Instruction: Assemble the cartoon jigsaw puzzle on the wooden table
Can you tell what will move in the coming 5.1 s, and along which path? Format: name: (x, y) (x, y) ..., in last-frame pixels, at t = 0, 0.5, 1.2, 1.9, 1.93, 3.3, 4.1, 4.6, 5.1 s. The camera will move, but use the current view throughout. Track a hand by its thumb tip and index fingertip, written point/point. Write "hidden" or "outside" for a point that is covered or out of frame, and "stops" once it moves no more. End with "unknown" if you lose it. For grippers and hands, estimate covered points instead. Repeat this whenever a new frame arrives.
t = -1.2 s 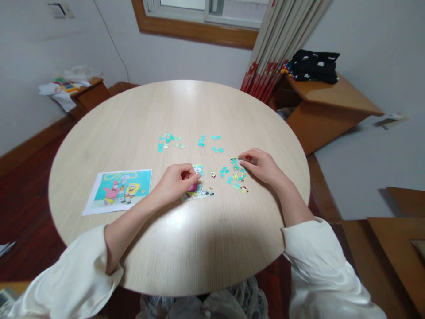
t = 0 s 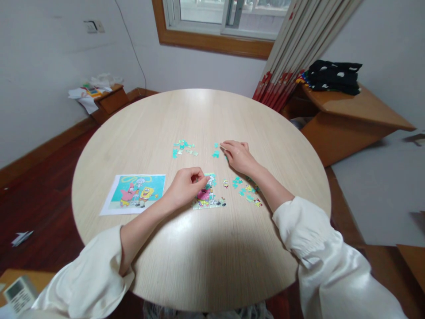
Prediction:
right hand: (225, 151)/(217, 148) (239, 148)/(230, 148) (234, 162)/(231, 162) (246, 176)/(246, 172) (246, 176)/(246, 172) (254, 179)/(253, 173) (253, 183)/(258, 178) (252, 183)/(258, 178) (252, 186)/(253, 178)

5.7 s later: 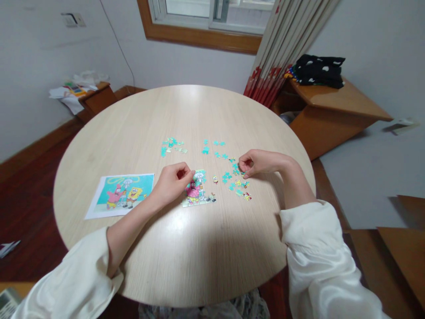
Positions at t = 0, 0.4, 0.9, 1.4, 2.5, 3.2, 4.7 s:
teal and yellow puzzle piece: (242, 174) (214, 180) (206, 179) (204, 182) (242, 167) hidden hidden
left hand: (193, 172)/(188, 181) (195, 175)/(190, 183) (196, 181)/(194, 187) (195, 184)/(194, 188) (195, 179)/(192, 187) stops
right hand: (241, 182)/(249, 173) (215, 184)/(216, 180) (207, 180)/(206, 179) (206, 182)/(207, 182) (240, 165)/(240, 166) (235, 172)/(234, 170) (230, 153)/(222, 155)

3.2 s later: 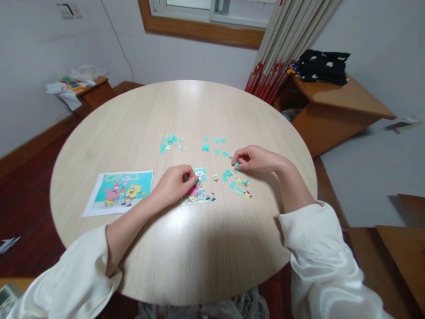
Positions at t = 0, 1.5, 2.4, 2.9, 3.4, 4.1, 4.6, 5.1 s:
left hand: (195, 177)/(191, 184) (194, 177)/(191, 184) (196, 178)/(197, 174) (207, 203)/(207, 168) (203, 200)/(206, 169) (189, 174)/(199, 169) (180, 180)/(194, 182) (180, 182)/(197, 183)
right hand: (236, 170)/(235, 168) (231, 150)/(223, 153) (234, 161)/(234, 160) (234, 166)/(244, 160) (235, 157)/(231, 156) (235, 158)/(232, 159) stops

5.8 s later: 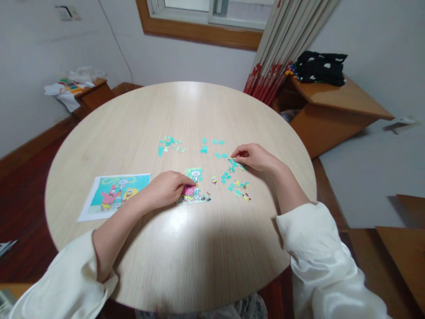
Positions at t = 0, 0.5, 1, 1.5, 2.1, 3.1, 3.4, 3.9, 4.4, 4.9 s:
teal puzzle piece with dark markings: (230, 159) (230, 159) (230, 159) (231, 159) (228, 154) (202, 183) (202, 180) (229, 154) stops
right hand: (233, 161)/(232, 162) (234, 161)/(233, 161) (235, 161)/(233, 161) (232, 161)/(231, 162) (227, 152)/(227, 158) (203, 185)/(204, 190) (206, 181)/(205, 185) (230, 153)/(231, 155) (232, 154)/(232, 156) (237, 157)/(239, 159)

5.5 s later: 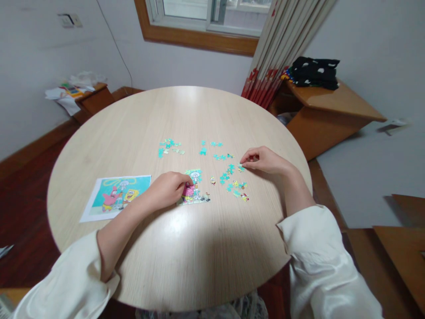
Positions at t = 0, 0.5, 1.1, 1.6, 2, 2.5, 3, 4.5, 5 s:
multicolored puzzle piece: (244, 184) (244, 184) (244, 184) (244, 184) (244, 184) (244, 184) (244, 185) (200, 184) (199, 184)
right hand: (241, 166)/(242, 166) (242, 171)/(241, 168) (239, 163)/(243, 164) (228, 171)/(231, 170) (235, 182)/(239, 177) (246, 189)/(243, 185) (244, 190)/(244, 186) (202, 183)/(201, 185) (204, 182)/(199, 186)

